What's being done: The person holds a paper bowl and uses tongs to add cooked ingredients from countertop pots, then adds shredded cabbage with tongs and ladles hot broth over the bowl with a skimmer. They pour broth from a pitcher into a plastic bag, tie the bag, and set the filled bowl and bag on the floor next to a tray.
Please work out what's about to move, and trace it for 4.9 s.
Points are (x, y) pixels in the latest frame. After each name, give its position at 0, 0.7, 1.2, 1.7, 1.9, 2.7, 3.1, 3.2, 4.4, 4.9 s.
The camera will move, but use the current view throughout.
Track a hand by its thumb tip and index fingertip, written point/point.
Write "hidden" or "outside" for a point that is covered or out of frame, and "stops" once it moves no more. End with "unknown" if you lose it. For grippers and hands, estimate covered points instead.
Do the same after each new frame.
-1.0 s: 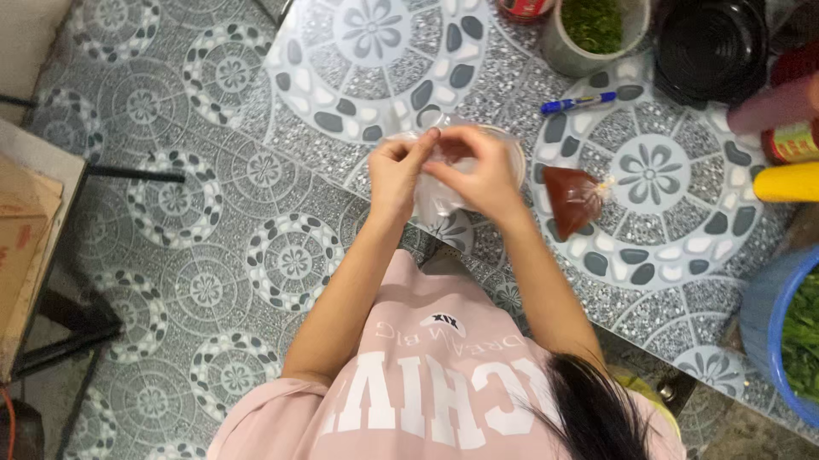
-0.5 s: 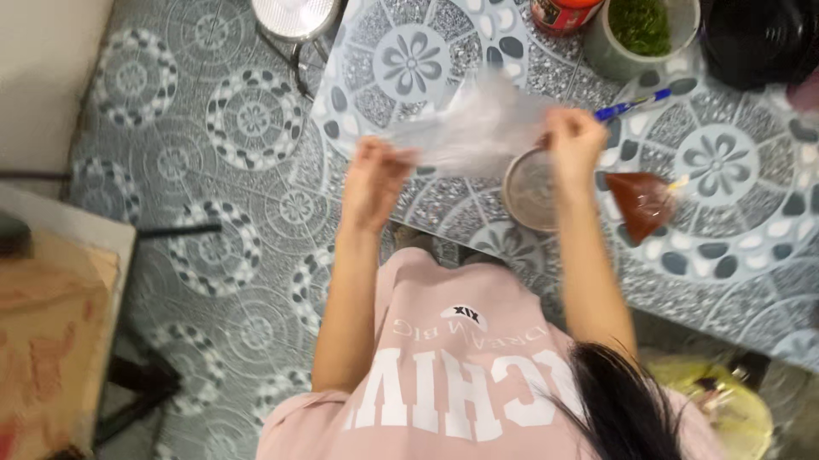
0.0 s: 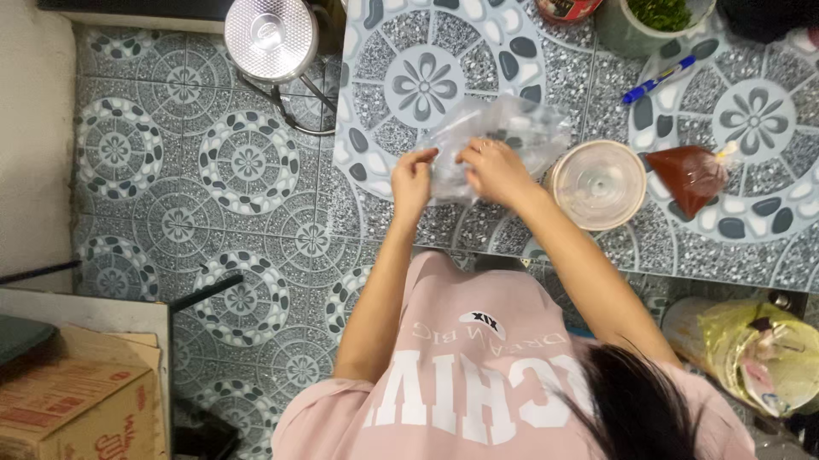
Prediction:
clear plastic carrier bag: (493, 138) (485, 138) (489, 133) (474, 130) (471, 158) (487, 180) (506, 194) (513, 196) (613, 164) (601, 164)
paper bowl with clear lid: (598, 184) (590, 188) (585, 194) (594, 252) (594, 252) (612, 173) (508, 185) (512, 185) (536, 174) (536, 174)
left hand: (426, 153)/(438, 138) (467, 211)/(421, 145) (501, 206)/(498, 187) (504, 171)/(477, 135) (519, 186)/(487, 155) (538, 258)/(543, 250) (505, 262)/(513, 251) (488, 250)/(496, 234) (552, 249)/(530, 231) (562, 274)/(547, 224)
right hand: (462, 172)/(455, 157) (612, 206)/(618, 203) (600, 222)/(608, 216) (599, 285)/(592, 283) (595, 283)/(584, 277) (643, 209)/(624, 185) (535, 165)/(532, 162) (539, 163)/(538, 163) (703, 140)/(720, 128) (688, 159)/(695, 155)

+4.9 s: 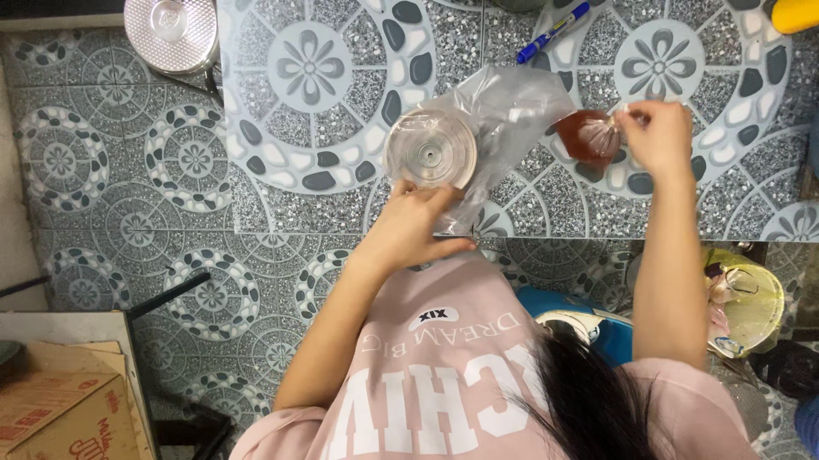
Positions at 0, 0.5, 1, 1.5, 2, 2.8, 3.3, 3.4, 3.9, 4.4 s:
clear plastic carrier bag: (486, 134) (489, 127) (455, 119) (466, 134) (472, 146) (472, 107) (449, 111) (448, 107) (457, 120) (457, 120)
paper bowl with clear lid: (431, 149) (431, 149) (431, 149) (431, 149) (431, 149) (416, 128) (397, 119) (396, 119) (407, 119) (407, 119)
tied bag of red-brown broth: (589, 137) (598, 170) (492, 135) (503, 120) (497, 123) (469, 122) (455, 133) (455, 132) (452, 141) (452, 141)
left hand: (471, 249)/(456, 199) (470, 248)/(470, 209) (443, 192)/(442, 182) (457, 216)/(458, 203) (460, 219)/(457, 209) (382, 101)/(382, 96) (359, 113)/(356, 94) (360, 121)/(360, 95) (288, 176)/(287, 160) (235, 171)/(224, 164)
right hand: (615, 112)/(623, 107) (675, 147)/(671, 133) (529, 116)/(528, 103) (530, 104)/(535, 103) (521, 102)/(509, 92) (582, 59)/(566, 42) (505, 75)/(512, 67) (497, 72)/(510, 48) (296, 146)/(292, 140) (286, 124)/(283, 121)

